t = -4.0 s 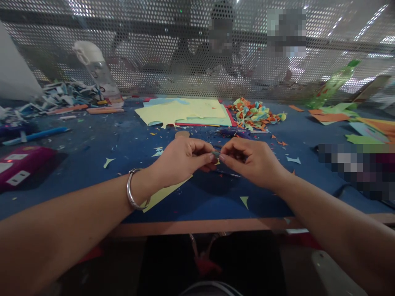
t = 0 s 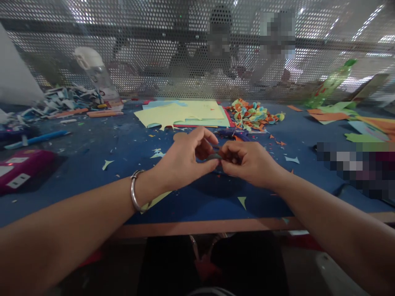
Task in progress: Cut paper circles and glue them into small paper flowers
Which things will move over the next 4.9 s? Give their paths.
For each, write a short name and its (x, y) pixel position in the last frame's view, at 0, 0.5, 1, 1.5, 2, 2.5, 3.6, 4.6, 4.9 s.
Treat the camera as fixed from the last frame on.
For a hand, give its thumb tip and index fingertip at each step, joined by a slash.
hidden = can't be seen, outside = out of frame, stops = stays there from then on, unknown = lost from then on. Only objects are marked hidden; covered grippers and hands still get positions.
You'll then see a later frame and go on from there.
folded light blue paper circle: (215, 156) (214, 154) (215, 149) (215, 148) (216, 148) (218, 150) (216, 154) (222, 144) (217, 147)
folded yellow paper circle: (212, 163) (212, 163) (212, 163) (212, 163) hidden hidden hidden hidden (212, 152)
left hand: (213, 161)/(215, 146) (216, 157)/(211, 154) (215, 154)/(216, 145) (216, 150)/(213, 147) (226, 159)/(219, 149) (220, 155)/(220, 152) (222, 162)/(218, 145) (207, 162)/(211, 162) (211, 156)/(211, 154)
right hand: (222, 165)/(228, 166) (226, 156)/(226, 158) (223, 161)/(219, 160) (220, 157)/(221, 157) (217, 153)/(223, 154) (215, 156)/(223, 154) (218, 156)/(224, 158) (226, 141)/(231, 146) (221, 147)/(226, 150)

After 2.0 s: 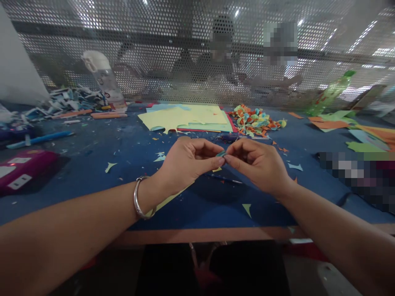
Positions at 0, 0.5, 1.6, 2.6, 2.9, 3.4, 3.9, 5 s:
folded yellow paper circle: hidden hidden hidden hidden (216, 157) (219, 155) (218, 153) (221, 150)
left hand: (232, 165)/(225, 154) (226, 161)/(226, 158) (228, 168)/(223, 150) (210, 167)/(214, 167) (216, 161)/(216, 159) (216, 158)/(213, 151) (216, 155)/(210, 148) (224, 161)/(215, 144)
right hand: (223, 158)/(228, 160) (220, 162)/(228, 160) (224, 162)/(230, 164) (231, 147)/(235, 152) (227, 153)/(231, 156) (222, 160)/(227, 162) (222, 161)/(224, 161) (224, 157)/(227, 161)

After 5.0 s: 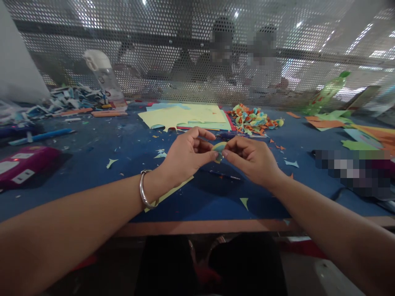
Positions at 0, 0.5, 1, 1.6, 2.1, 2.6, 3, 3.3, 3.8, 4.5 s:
folded light blue paper circle: (220, 150) (219, 150) (217, 150) (219, 154) (203, 134) stops
folded yellow paper circle: (219, 146) (218, 146) (217, 146) (220, 149) (205, 129) stops
dark blue hot glue gun: (230, 136) (230, 136) (230, 136) (230, 136) (230, 136) (238, 137) (259, 113) (285, 91) (285, 98) (265, 115)
left hand: (222, 156)/(214, 140) (221, 154)/(211, 144) (218, 154)/(206, 141) (224, 156)/(219, 148) (205, 136)/(203, 131) (206, 140)/(205, 135) (207, 138)/(204, 133) (205, 138)/(203, 132) stops
right hand: (222, 152)/(226, 157) (222, 154)/(225, 157) (221, 153)/(223, 157) (227, 144)/(227, 154) (250, 138)/(252, 141) (245, 148)/(252, 146) (256, 128)/(263, 129) (278, 109)/(280, 113) (258, 123)/(255, 127) (244, 140)/(250, 154)

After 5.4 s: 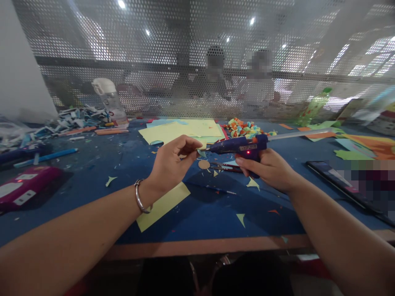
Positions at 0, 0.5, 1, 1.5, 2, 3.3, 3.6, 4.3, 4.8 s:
folded light blue paper circle: (201, 152) (201, 152) (200, 151) (201, 152) (201, 151) (209, 170) (211, 168) hidden hidden
folded yellow paper circle: (202, 147) (201, 147) (201, 146) (201, 147) (201, 146) (209, 167) stops
dark blue hot glue gun: (243, 145) (244, 145) (244, 144) (244, 144) (244, 144) (237, 152) stops
left hand: (198, 153)/(201, 148) (199, 153)/(199, 148) (199, 152)/(199, 147) (200, 153)/(199, 147) (200, 152)/(198, 147) (212, 174)/(211, 167) (213, 172)/(210, 167) (211, 158)/(205, 161) (211, 161)/(208, 160)
right hand: (236, 160)/(248, 175) (236, 159)/(250, 175) (237, 159)/(250, 176) (238, 159)/(251, 176) (238, 158)/(250, 174) (216, 168)/(214, 171) (216, 167)/(214, 172) (216, 167)/(213, 168) (213, 170)/(212, 169)

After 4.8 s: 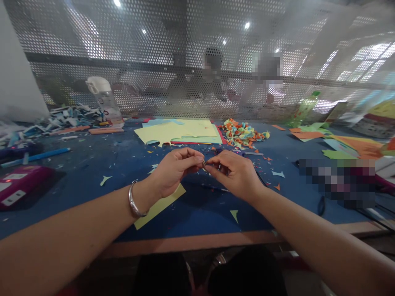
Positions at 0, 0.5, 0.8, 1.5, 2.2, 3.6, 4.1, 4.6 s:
left hand: (206, 160)/(202, 159) (207, 161)/(203, 160) (206, 160)/(203, 160) (207, 162)/(204, 162) (208, 163)/(207, 165) (208, 172)/(209, 163) (208, 172)/(209, 164) (210, 167)/(209, 163)
right hand: (208, 168)/(207, 167) (209, 166)/(208, 169) (210, 165)/(209, 169) (213, 164)/(211, 170) (216, 164)/(215, 169) stops

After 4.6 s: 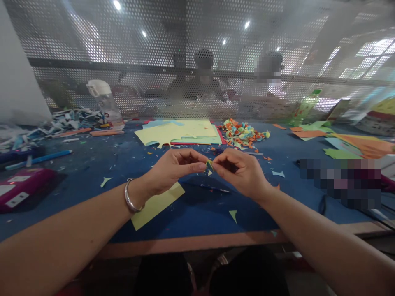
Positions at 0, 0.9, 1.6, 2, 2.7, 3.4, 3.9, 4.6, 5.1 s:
folded yellow paper circle: (209, 164) (208, 163) (204, 165) (201, 161) (194, 156) (191, 153) (189, 147) (190, 152) (190, 153)
dark blue hot glue gun: (219, 151) hidden hidden hidden (233, 154) (244, 129) (231, 130) (221, 148) (222, 151)
left hand: (208, 168)/(208, 163) (205, 165)/(206, 162) (204, 162)/(203, 161) (199, 162)/(195, 153) (191, 155)/(187, 147) (189, 153)/(184, 147) (187, 145)/(184, 140) (187, 150)/(187, 150) (187, 151)/(187, 150)
right hand: (214, 166)/(214, 169) (216, 165)/(215, 165) (215, 170)/(212, 170) (216, 168)/(213, 166) (237, 163)/(244, 159) (243, 136)/(251, 143) (224, 145)/(231, 154) (218, 157)/(223, 167) (218, 158)/(221, 163)

